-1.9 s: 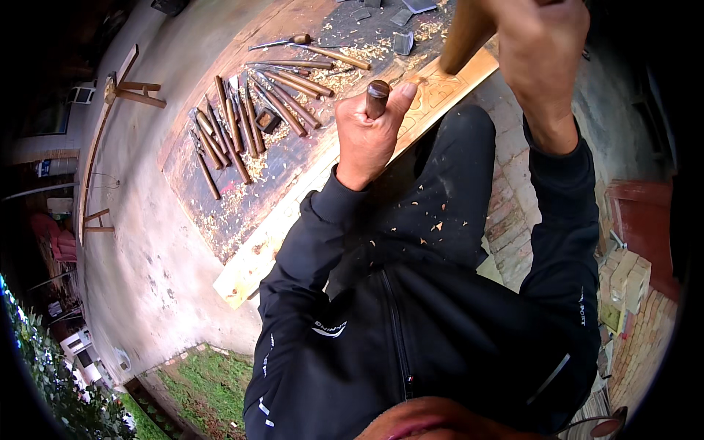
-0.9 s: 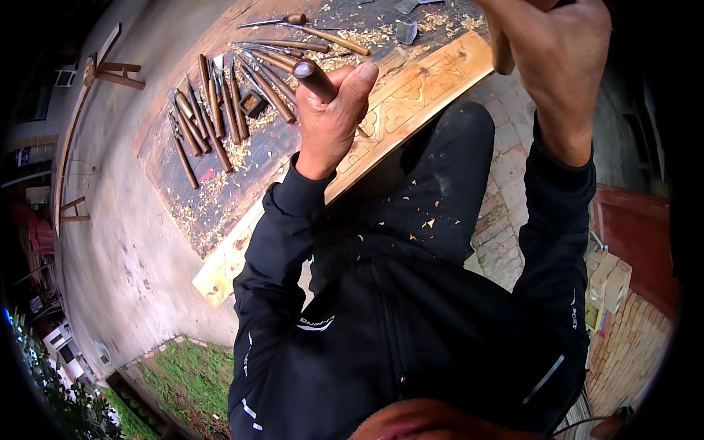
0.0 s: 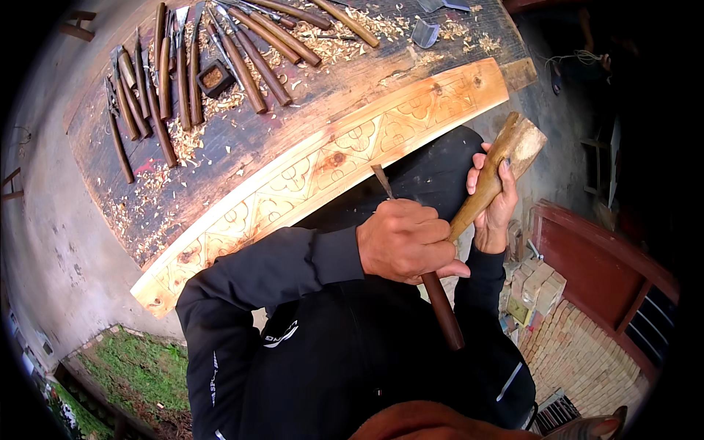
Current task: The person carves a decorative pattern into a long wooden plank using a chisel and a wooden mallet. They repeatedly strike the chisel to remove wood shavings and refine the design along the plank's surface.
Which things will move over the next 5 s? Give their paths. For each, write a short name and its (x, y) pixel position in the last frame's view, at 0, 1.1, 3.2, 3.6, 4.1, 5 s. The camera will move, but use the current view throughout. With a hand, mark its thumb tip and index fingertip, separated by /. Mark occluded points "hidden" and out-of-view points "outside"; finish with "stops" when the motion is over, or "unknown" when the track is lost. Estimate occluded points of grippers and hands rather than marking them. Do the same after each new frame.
chisel with dark brown wooden handle: (420, 255) (417, 239) (404, 239) (443, 204) (444, 210) (455, 180)
tapered wooden mallet: (503, 167) (501, 164) (595, 266) (607, 281) (608, 270) (603, 233)
left hand: (462, 274)/(420, 255) (457, 257)/(418, 239) (460, 242)/(412, 228) (487, 194)/(435, 200) (488, 208)/(438, 208) (490, 157)/(446, 175)
right hand: (505, 160)/(484, 145) (502, 162)/(482, 145) (558, 207)/(606, 205) (596, 237)/(638, 235) (594, 223)/(624, 217) (586, 201)/(631, 196)

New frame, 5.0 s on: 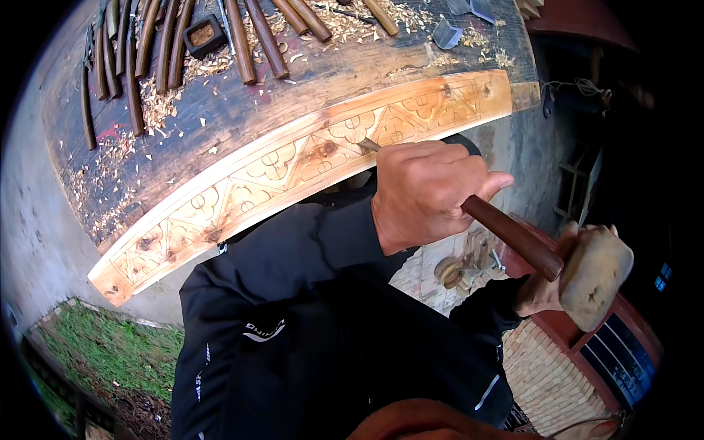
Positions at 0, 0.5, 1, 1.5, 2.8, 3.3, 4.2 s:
chisel with dark brown wooden handle: (460, 198) (393, 269) (333, 195) (324, 170) (287, 186) (256, 202) (113, 30)
tapered wooden mallet: (588, 275) (535, 221) (491, 185) (489, 186) (476, 199) stops
long carved wooden plank: (323, 152) (323, 152) (330, 141) (341, 135) (315, 143) (295, 164) (302, 167)
left hand: (500, 182)/(453, 191) (434, 273)/(401, 277) (364, 181)/(347, 166) (345, 177)/(339, 103) (300, 200)/(297, 114) (285, 208)/(257, 132) unknown
right hand: (580, 243)/(621, 247) (499, 206)/(524, 182) (486, 183)/(475, 158) (478, 185)/(474, 159) (445, 197)/(456, 186) (451, 194)/(463, 169) (453, 195)/(469, 163)

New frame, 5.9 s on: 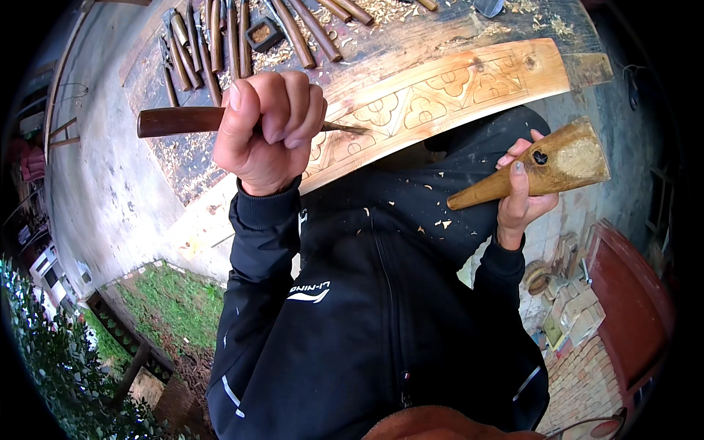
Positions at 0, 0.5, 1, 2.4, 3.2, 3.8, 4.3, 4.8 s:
chisel with dark brown wooden handle: (251, 120) (249, 118) (249, 115) (324, 54) (316, 122) (316, 111) (319, 103) (281, 80)
tapered wooden mallet: (541, 166) hidden hidden (537, 159) (149, 213) (176, 185) (67, 181) (561, 93)
left hand: (222, 86)/(268, 136) (223, 75)/(268, 126) (226, 74)/(265, 126) (377, 23)/(347, 83) (368, 75)/(344, 126) (368, 61)/(345, 112) (346, 55)/(336, 110) (289, 24)/(301, 92)

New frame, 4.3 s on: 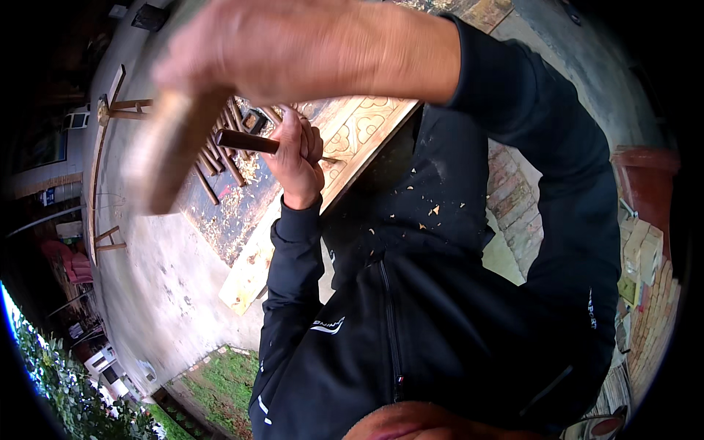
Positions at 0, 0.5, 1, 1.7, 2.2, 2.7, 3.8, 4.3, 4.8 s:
chisel with dark brown wooden handle: (279, 147) (256, 143) (271, 116) (325, 100) (333, 97) (276, 114) (273, 120) (286, 112) (250, 137)
tapered wooden mallet: (179, 137) (391, 51) (407, 64) (415, 42) (421, 27) outside (389, 24) (384, 26) (377, 29)
left hand: (280, 115)/(292, 149) (248, 112)/(270, 146) (282, 86)/(288, 125) (352, 71)/(339, 100) (357, 66)/(343, 88) (285, 77)/(276, 117) (272, 86)/(278, 122) (288, 75)/(283, 109) (241, 102)/(243, 145)
right hand: (200, 71)/(194, 59) (349, 52)/(348, 33) (383, 58)/(383, 49) unknown

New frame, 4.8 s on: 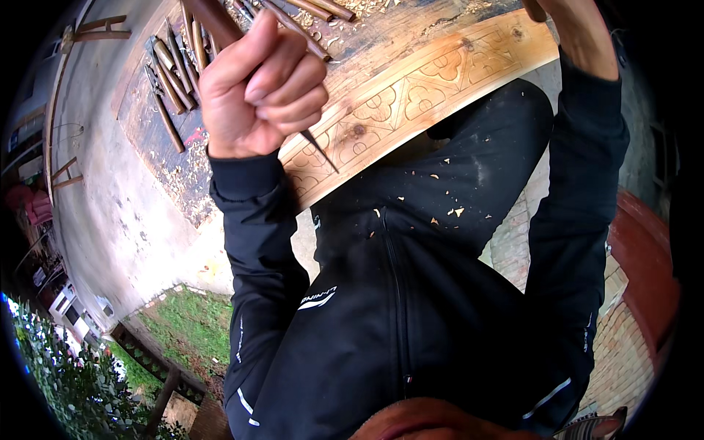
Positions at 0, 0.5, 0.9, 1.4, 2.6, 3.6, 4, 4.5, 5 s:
chisel with dark brown wooden handle: (262, 79) (146, 74) (167, 41) (237, 92) (344, 53) (314, 106) (319, 100) (320, 116) (341, 87)
tapered wooden mallet: (535, 10) (554, 81) (564, 87) (574, 96) (575, 99) hidden hidden (263, 10) (534, 0)
left hand: (260, 12)/(243, 90) (124, 41)/(162, 62) (166, 2)/(186, 37) (227, 36)/(246, 99) outside/(362, 44) (362, 60)/(347, 117) (365, 64)/(346, 118) (362, 68)/(358, 122) (386, 51)/(365, 105)

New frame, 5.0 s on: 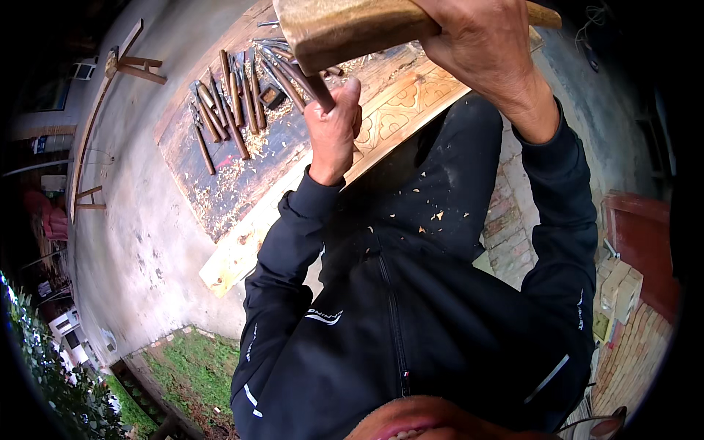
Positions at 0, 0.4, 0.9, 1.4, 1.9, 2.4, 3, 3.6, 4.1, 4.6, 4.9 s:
chisel with dark brown wooden handle: (329, 107) (361, 108) (320, 105) (408, 138) (443, 184) (438, 174) (434, 153) (434, 149) (426, 134) (404, 110) (435, 181)
tapered wooden mallet: (385, 22) (536, 17) (502, 27) (593, 131) (590, 149) (577, 140) (574, 131) (631, 172) (587, 122) (532, 45) (531, 68)
left hand: (353, 82)/(345, 119) (398, 100)/(375, 131) (351, 85)/(336, 124) (432, 145)/(431, 139) (476, 174)/(441, 180) (467, 162)/(433, 174) (455, 140)/(428, 159) (458, 141)/(430, 159) (445, 112)/(422, 137) (411, 85)/(401, 114) (470, 177)/(436, 180)
right hand: (420, 2)/outside outside (463, 48)/(482, 21) (518, 95)/(556, 47) (566, 127)/(599, 107) (544, 119)/(582, 95) (543, 120)/(573, 86) (604, 124)/(646, 121) (542, 119)/(556, 96) (528, 32)/outside (498, 79)/(509, 53)

